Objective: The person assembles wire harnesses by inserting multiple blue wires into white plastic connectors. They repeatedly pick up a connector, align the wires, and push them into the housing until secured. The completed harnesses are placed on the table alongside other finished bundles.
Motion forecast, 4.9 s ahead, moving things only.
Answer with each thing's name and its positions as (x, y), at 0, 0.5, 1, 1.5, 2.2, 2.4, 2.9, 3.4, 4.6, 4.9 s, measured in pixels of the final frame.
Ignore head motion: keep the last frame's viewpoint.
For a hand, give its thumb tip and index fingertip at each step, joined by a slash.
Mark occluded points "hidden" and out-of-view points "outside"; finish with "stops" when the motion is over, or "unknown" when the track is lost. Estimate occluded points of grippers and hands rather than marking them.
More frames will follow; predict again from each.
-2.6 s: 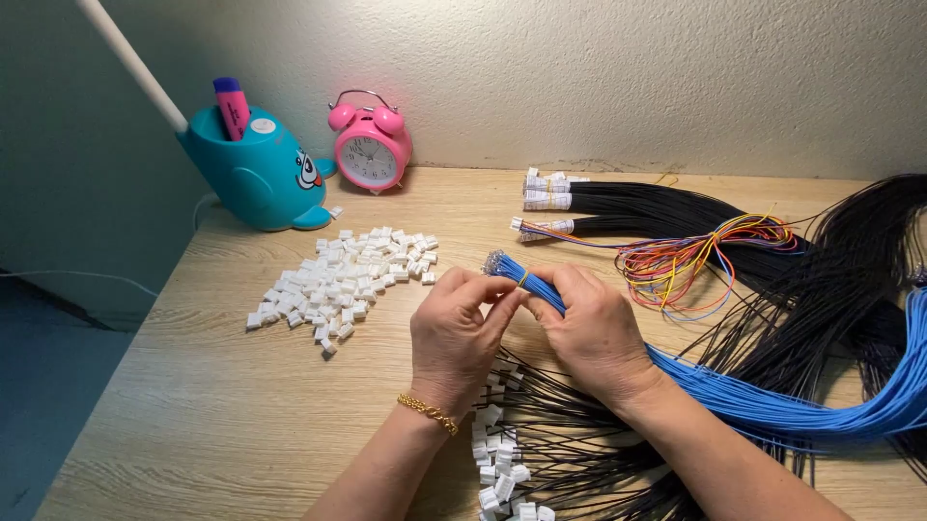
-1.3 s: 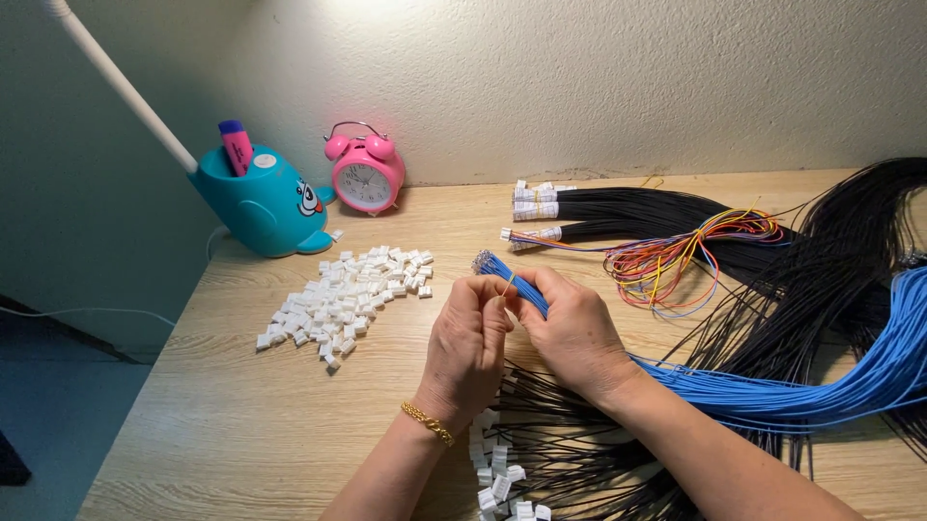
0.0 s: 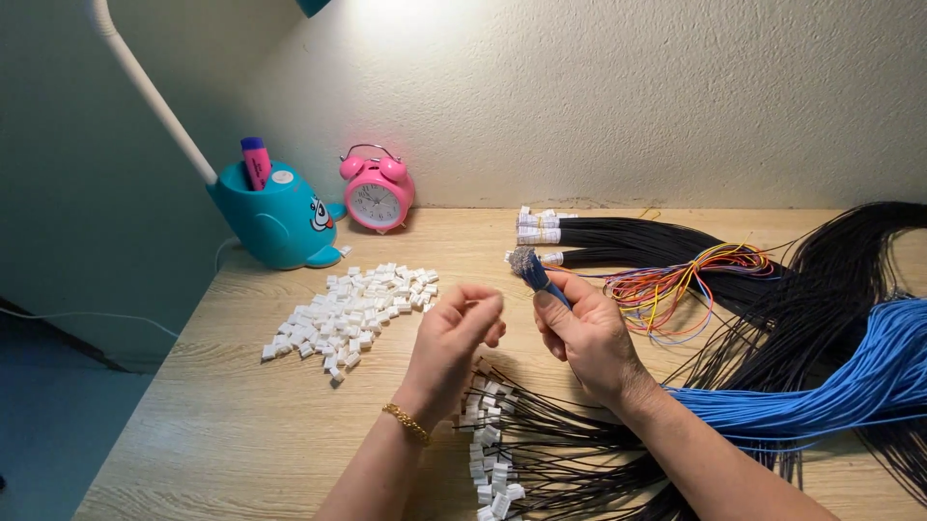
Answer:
large bundle of blue wires: (739, 414) (727, 413) (733, 424) (729, 414) (731, 418) (742, 420) (732, 414) (799, 408) (745, 380) (745, 380)
thin yellow rubber band: (545, 287) (523, 295) (521, 302) (524, 306) (515, 297) (522, 292) hidden hidden hidden hidden
left hand: (498, 303)/(503, 297) (511, 303)/(513, 301) (510, 327)/(515, 336) (446, 286)/(451, 291) (501, 307)/(505, 305) (501, 314)/(497, 321) (435, 274)/(436, 282) (484, 291)/(488, 295) (432, 374)/(441, 360) (410, 343)/(415, 330)
right hand: (539, 290)/(526, 279) (528, 299)/(510, 286) (514, 313)/(505, 287) (520, 319)/(511, 299) (519, 311)/(510, 292) (518, 305)/(512, 283) (512, 343)/(493, 318) (511, 315)/(504, 289) (906, 237)/(906, 222) (539, 337)/(529, 322)

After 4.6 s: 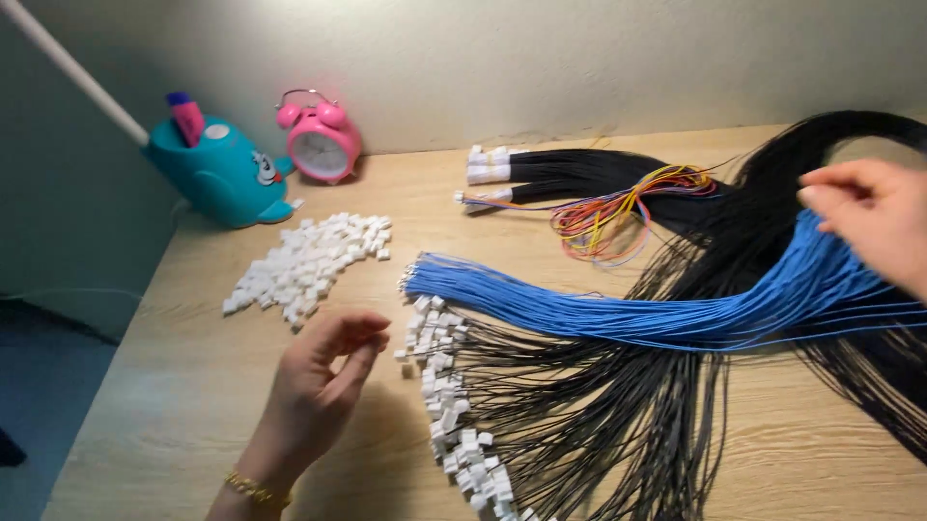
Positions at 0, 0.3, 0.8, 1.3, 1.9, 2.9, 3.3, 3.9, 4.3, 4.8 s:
large bundle of blue wires: (666, 321) (666, 321) (642, 360) (643, 356) (650, 355) (722, 359) (751, 356) (798, 375) (759, 431) (769, 436)
left hand: (378, 343)/(386, 330) (357, 316)/(362, 304) (405, 310)/(403, 296) (414, 263)/(413, 249) (425, 266)/(429, 263) (409, 279)/(401, 248) (404, 312)/(399, 275) (356, 335)/(346, 300) (395, 392)/(396, 356) outside
right hand: (805, 193)/(806, 179) (483, 302)/(473, 288) (456, 303)/(463, 299) (470, 271)/(462, 267) (461, 280)/(457, 269) (544, 327)/(538, 305) (541, 323)/(538, 327) (654, 519)/(639, 516) outside outside

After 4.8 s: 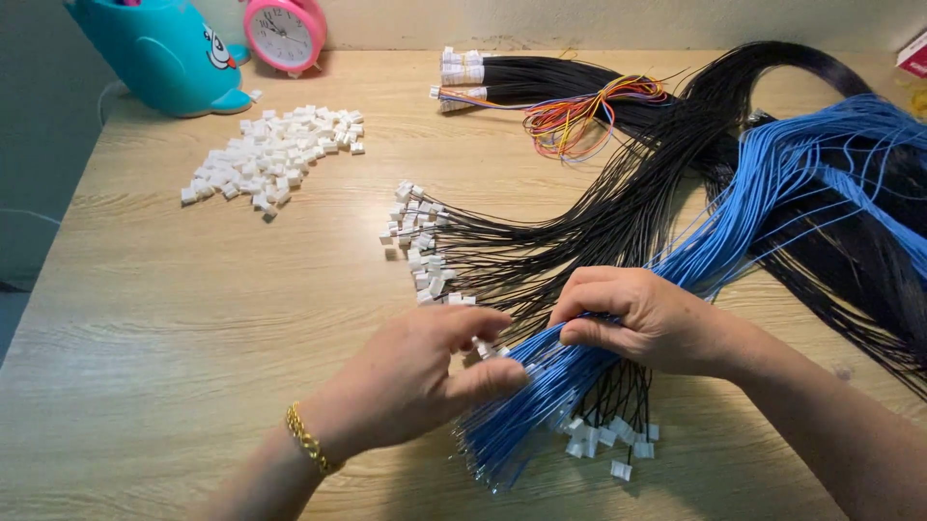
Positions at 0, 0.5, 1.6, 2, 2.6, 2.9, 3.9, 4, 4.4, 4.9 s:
small bunch of blue wires: (558, 333) (524, 330) (483, 231) (480, 225) (445, 156) (442, 153) (456, 150) (456, 147) stops
left hand: (522, 374)/(508, 332) (490, 350)/(487, 357) (457, 237)/(470, 232) (464, 216)/(470, 210) (424, 136)/(436, 137) (428, 132)/(432, 131) (438, 140)/(440, 142) (437, 138)/(441, 140) (446, 141)/(446, 144) (450, 143)/(437, 116)
right hand: (563, 338)/(558, 336) (550, 336)/(533, 323) (510, 229)/(515, 259) (498, 219)/(477, 223) (456, 153)/(452, 167) (458, 150)/(451, 162) (464, 149)/(460, 163) (462, 146)/(458, 162) (461, 147)/(462, 169) (465, 144)/(465, 169)

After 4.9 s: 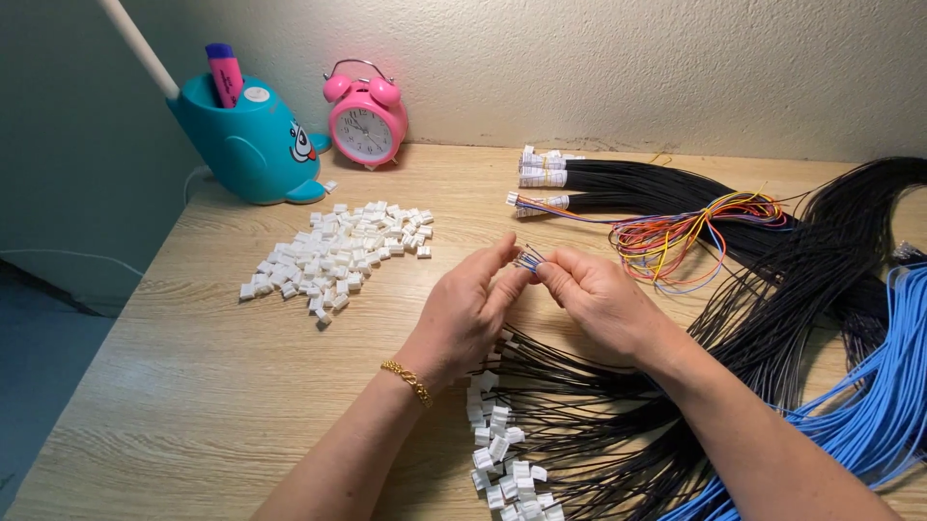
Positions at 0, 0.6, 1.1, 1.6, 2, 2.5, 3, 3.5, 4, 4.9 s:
small bunch of blue wires: (533, 263) (532, 264) (543, 264) (548, 261) (551, 262) (556, 262) (549, 262) (547, 262) (556, 260) (549, 264)
white connector with black wire: hidden hidden hidden hidden (489, 318) (481, 318) (473, 274) (506, 268) (503, 271) (507, 276)
left hand: (525, 272)/(512, 234) (524, 275)/(521, 265) (521, 272)/(522, 268) (515, 269)/(516, 272) (499, 302)/(504, 296) (473, 316)/(478, 311) (477, 281)/(486, 276) (498, 262)/(504, 242) (500, 267)/(498, 243) (507, 275)/(506, 247)
right hand: (540, 265)/(537, 290) (529, 270)/(524, 290) (526, 275)/(521, 273) (529, 270)/(529, 266) (540, 272)/(538, 277) (540, 271)/(538, 272) (536, 270)/(533, 274) (533, 276)/(536, 290) (532, 275)/(537, 276) (540, 283)/(543, 283)

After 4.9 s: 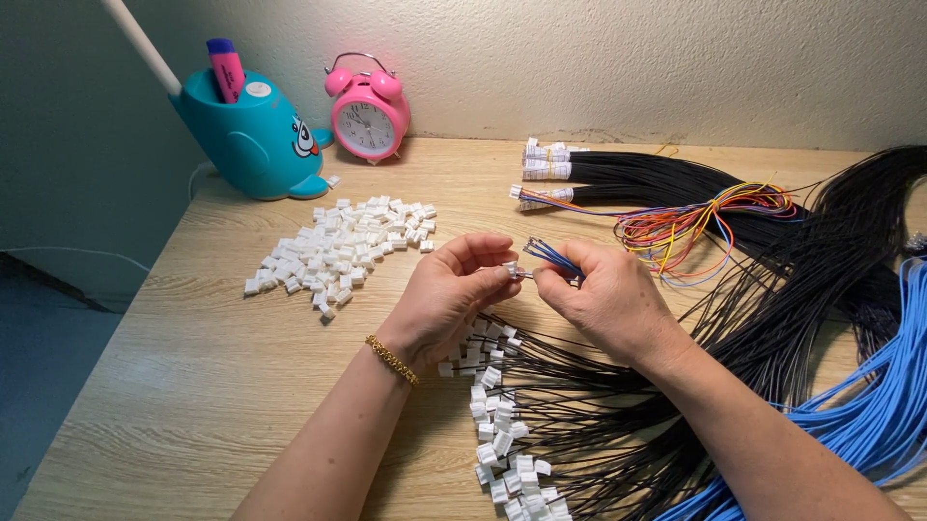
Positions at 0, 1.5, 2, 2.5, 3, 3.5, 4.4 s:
white connector with black wire: (511, 271) (505, 268) hidden hidden hidden hidden (550, 240)
left hand: (511, 269)/(510, 241) (516, 264)/(516, 245) (523, 259)/(524, 239) (526, 255)/(525, 248) (520, 252)/(522, 258) (527, 255)/(528, 260) (486, 246)/(494, 234)
right hand: (544, 278)/(547, 277) (543, 256)/(542, 267) (531, 271)/(534, 283) (528, 279)/(535, 297) (536, 260)/(543, 282) (525, 265)/(531, 260) (539, 273)/(536, 288)

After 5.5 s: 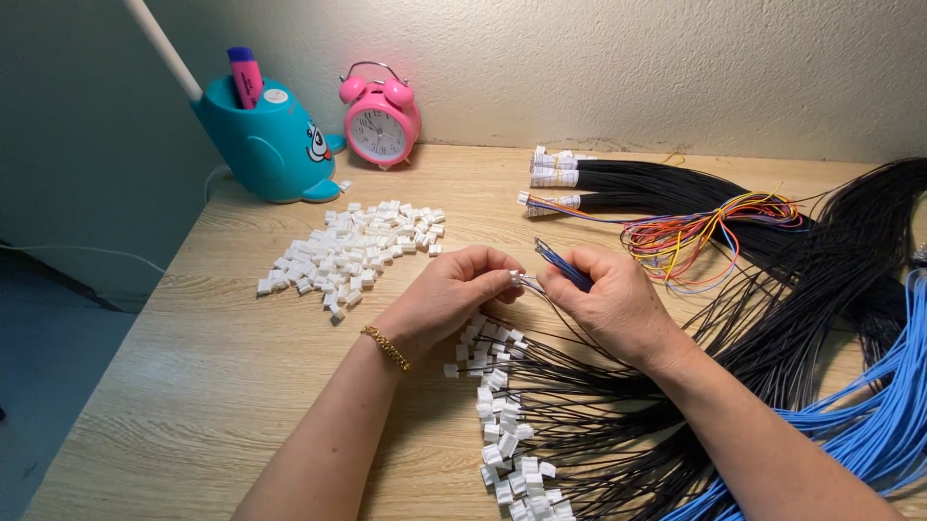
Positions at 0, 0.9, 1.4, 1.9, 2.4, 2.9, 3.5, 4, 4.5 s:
small bunch of blue wires: (562, 265) (557, 266) (546, 270) (555, 261) (542, 259) (542, 265) (552, 264) (534, 285) (564, 259)
white connector with black wire: (516, 278) (513, 274) (521, 277) (521, 274) hidden hidden hidden (507, 280) (546, 260)
left hand: (513, 278)/(524, 272) (510, 272)/(523, 267) (518, 273)/(527, 271) (519, 270)/(528, 264) (514, 259)/(523, 246) (521, 263)/(525, 265) (517, 260)/(521, 265) (486, 247)/(504, 241) (480, 307)/(495, 306)
right hand: (544, 276)/(549, 283) (541, 281)/(548, 276) (533, 282)/(538, 280) (544, 271)/(541, 275) (531, 271)/(531, 297) (529, 274)/(531, 291) (530, 273)/(535, 280) (518, 303)/(516, 310) (556, 272)/(554, 283)

